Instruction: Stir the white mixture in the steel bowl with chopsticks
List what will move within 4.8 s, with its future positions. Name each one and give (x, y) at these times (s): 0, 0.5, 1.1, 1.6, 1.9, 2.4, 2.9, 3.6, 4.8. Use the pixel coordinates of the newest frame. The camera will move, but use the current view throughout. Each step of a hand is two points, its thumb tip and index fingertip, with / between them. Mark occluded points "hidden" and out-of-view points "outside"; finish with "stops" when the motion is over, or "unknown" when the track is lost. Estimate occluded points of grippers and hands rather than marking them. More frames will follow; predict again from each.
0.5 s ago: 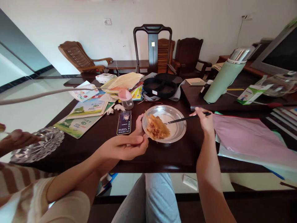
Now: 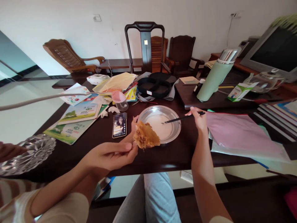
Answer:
pair of black chopsticks: (183, 118) (180, 117) (184, 121) (177, 123) (186, 120) (183, 122) (175, 123) (185, 121) (185, 119)
left hand: (130, 148)/(140, 130) (138, 117)/(137, 119) (140, 114)/(143, 117) stops
right hand: (187, 108)/(186, 116) (185, 109)/(185, 116) (188, 107)/(187, 117) (182, 111)/(182, 119) (192, 106)/(190, 117) (188, 109)/(187, 119) (181, 113)/(181, 120) (189, 108)/(189, 118) (190, 107)/(188, 116)

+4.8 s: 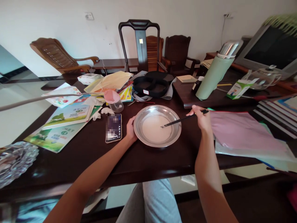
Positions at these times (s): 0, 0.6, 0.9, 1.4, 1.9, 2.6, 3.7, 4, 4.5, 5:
pair of black chopsticks: (185, 118) (174, 122) (185, 121) (177, 122) (173, 120) (180, 124) (184, 117) (175, 118) (180, 117) (186, 120)
right hand: (191, 105)/(189, 115) (181, 112)/(181, 119) (190, 106)/(189, 117) (182, 110)/(182, 118) (180, 112)/(179, 118) (185, 109)/(185, 118) (189, 106)/(188, 115) (181, 112)/(181, 117) (185, 108)/(185, 115) (190, 106)/(189, 116)

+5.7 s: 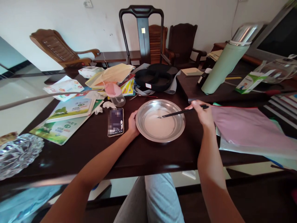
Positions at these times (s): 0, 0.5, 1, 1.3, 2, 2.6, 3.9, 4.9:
pair of black chopsticks: (184, 112) (192, 114) (189, 116) (187, 111) (178, 113) (188, 116) (183, 117) (176, 115)
right hand: (192, 101)/(189, 110) (199, 98)/(196, 110) (197, 99)/(194, 111) (194, 100)/(191, 109) (184, 106)/(184, 112) (194, 101)/(192, 112) (189, 104)/(188, 113) (183, 106)/(182, 112)

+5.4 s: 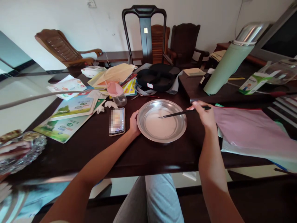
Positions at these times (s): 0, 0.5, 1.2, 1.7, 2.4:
pair of black chopsticks: (186, 112) (191, 113) (179, 114) (185, 112) (178, 117)
right hand: (192, 102)/(191, 110) (196, 100)/(194, 110) (186, 106)/(185, 112) (192, 103)/(190, 110) (186, 107)/(184, 115)

